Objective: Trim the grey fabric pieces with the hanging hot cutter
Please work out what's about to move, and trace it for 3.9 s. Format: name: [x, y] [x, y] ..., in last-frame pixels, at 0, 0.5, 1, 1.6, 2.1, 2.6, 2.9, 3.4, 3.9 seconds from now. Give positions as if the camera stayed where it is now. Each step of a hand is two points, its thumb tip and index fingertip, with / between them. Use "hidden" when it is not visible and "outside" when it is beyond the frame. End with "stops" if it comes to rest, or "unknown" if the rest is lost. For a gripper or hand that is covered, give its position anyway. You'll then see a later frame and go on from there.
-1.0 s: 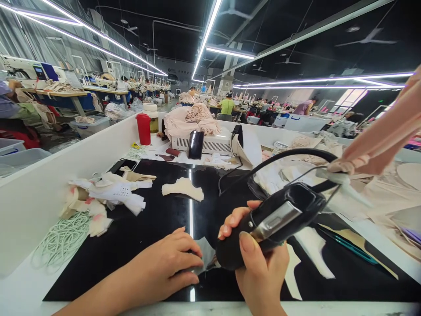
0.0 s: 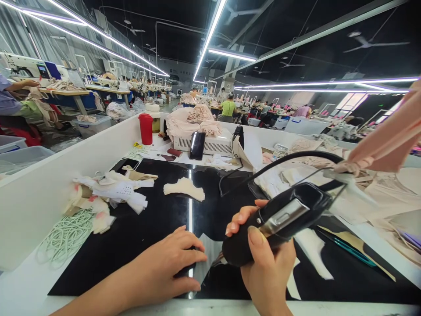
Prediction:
black hot cutter: [278, 223] [271, 234] [290, 232] [295, 229] [309, 229] [309, 229] [310, 224] [350, 197] [350, 197]
sheer grey fabric piece: [209, 254] [209, 254] [209, 254] [206, 261] [208, 261] [208, 261] [201, 263] [201, 257] [187, 198]
left hand: [194, 290]/[212, 265] [196, 301]/[213, 266] [198, 303]/[207, 275] [200, 297]/[220, 275] [200, 294]/[219, 277] [198, 292]/[218, 279] [192, 253]/[199, 244] [193, 251]/[192, 250] [188, 198]/[184, 195]
right hand: [249, 221]/[256, 207] [246, 235]/[251, 215] [256, 228]/[263, 212] [261, 228]/[269, 211] [273, 225]/[283, 211] [271, 225]/[281, 212] [266, 220]/[279, 210] [249, 234]/[251, 221] [203, 204]/[201, 210]

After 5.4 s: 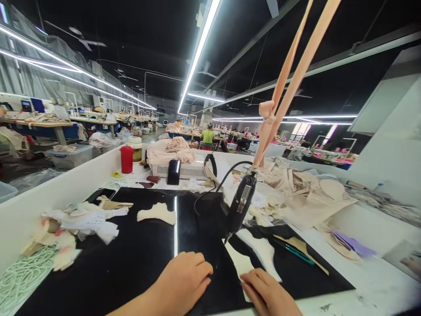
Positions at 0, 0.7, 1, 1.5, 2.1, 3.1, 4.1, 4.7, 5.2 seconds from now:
sheer grey fabric piece: hidden hidden hidden hidden hidden [206, 293] [180, 301] [175, 279] [178, 281]
left hand: [202, 277]/[208, 278] [233, 298]/[235, 290] [234, 299]/[232, 293] [233, 305]/[235, 292] [236, 301]/[239, 286] [203, 273]/[200, 275] [182, 275]/[173, 277] [170, 273]/[169, 280] [166, 279]/[170, 279]
right hand: [243, 281]/[238, 282] [249, 286]/[242, 284] [251, 286]/[242, 291] [249, 283]/[245, 294] [260, 215]/[261, 221] [226, 284]/[219, 276] [205, 282]/[195, 286] [187, 282]/[182, 287] [240, 265]/[235, 264]

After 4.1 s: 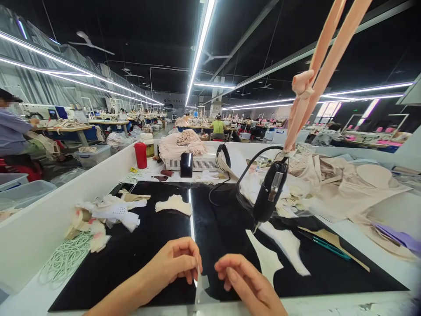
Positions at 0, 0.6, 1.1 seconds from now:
sheer grey fabric piece: [202, 286] [196, 266] [199, 267]
left hand: [202, 262]/[194, 264] [191, 260]/[190, 266] [187, 265]/[191, 265]
right hand: [226, 270]/[216, 273] [208, 269]/[203, 273] [262, 256]/[256, 254]

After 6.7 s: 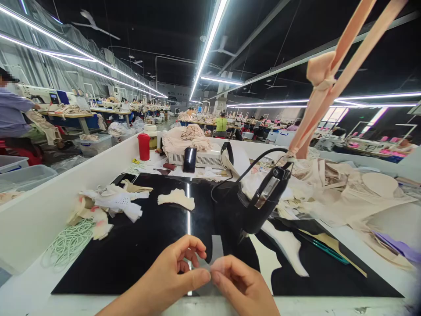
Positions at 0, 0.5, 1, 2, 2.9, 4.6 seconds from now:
sheer grey fabric piece: [205, 269] [193, 285] [195, 261] [192, 255] [191, 254] [201, 258]
left hand: [210, 277]/[205, 259] [209, 277]/[194, 280] [197, 258]/[192, 259] [185, 256]/[183, 260] [183, 253]/[182, 259] [199, 272]/[202, 267]
right hand: [209, 270]/[211, 281] [232, 259]/[233, 247] [207, 262]/[206, 271] [203, 260]/[197, 259] [201, 259]/[196, 261] [274, 200]/[267, 189]

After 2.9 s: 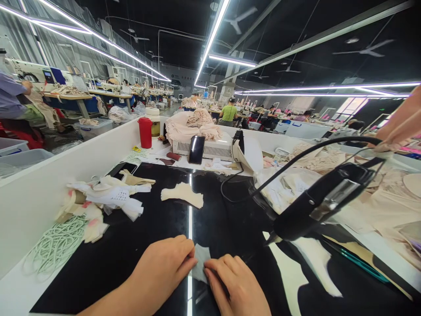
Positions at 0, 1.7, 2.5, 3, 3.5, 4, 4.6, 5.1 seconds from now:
black hot cutter: [322, 202] [323, 200] [264, 208] [262, 205] [255, 206] [260, 205] [349, 265] [343, 260]
sheer grey fabric piece: [200, 262] [216, 275] stops
left hand: [190, 257]/[188, 265] [211, 288]/[213, 278] [213, 288]/[208, 276] [214, 285]/[206, 277] [214, 288]/[208, 273] [215, 293]/[209, 278] [217, 297]/[214, 278] [232, 314]/[231, 294]
right hand: [211, 268]/[205, 268] [318, 208]/[301, 191] [237, 212]/[249, 199] [237, 208]/[246, 196] [231, 207]/[241, 195] [236, 206]/[245, 194] [307, 258]/[301, 232] [289, 249]/[294, 229]

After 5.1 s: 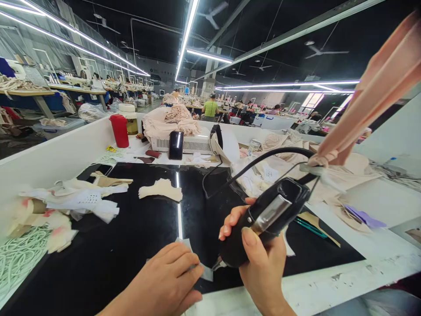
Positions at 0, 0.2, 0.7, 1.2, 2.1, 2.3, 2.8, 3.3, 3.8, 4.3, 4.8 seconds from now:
black hot cutter: [265, 221] [267, 222] [267, 226] [268, 225] [255, 223] [220, 216] [192, 207] [189, 213] [192, 218] [186, 219] [188, 226]
sheer grey fabric piece: [191, 258] [191, 258] [191, 258] [191, 258] [179, 265] [166, 265] [133, 279] stops
left hand: [205, 290]/[205, 273] [205, 292]/[206, 277] [207, 298]/[208, 278] [209, 299]/[209, 281] [162, 271]/[175, 254] [145, 275]/[156, 261] [149, 274]/[152, 268] [149, 276]/[151, 278] [142, 291]/[151, 282] [142, 295]/[150, 282] [136, 301]/[146, 287]
right hand: [243, 223]/[249, 206] [246, 224]/[250, 206] [242, 228]/[248, 208] [244, 225]/[250, 209] [232, 225]/[237, 205] [195, 224]/[206, 203] [169, 213]/[183, 196] [164, 222]/[179, 202] [165, 229]/[181, 205] [161, 229]/[175, 207] [165, 235]/[178, 210]

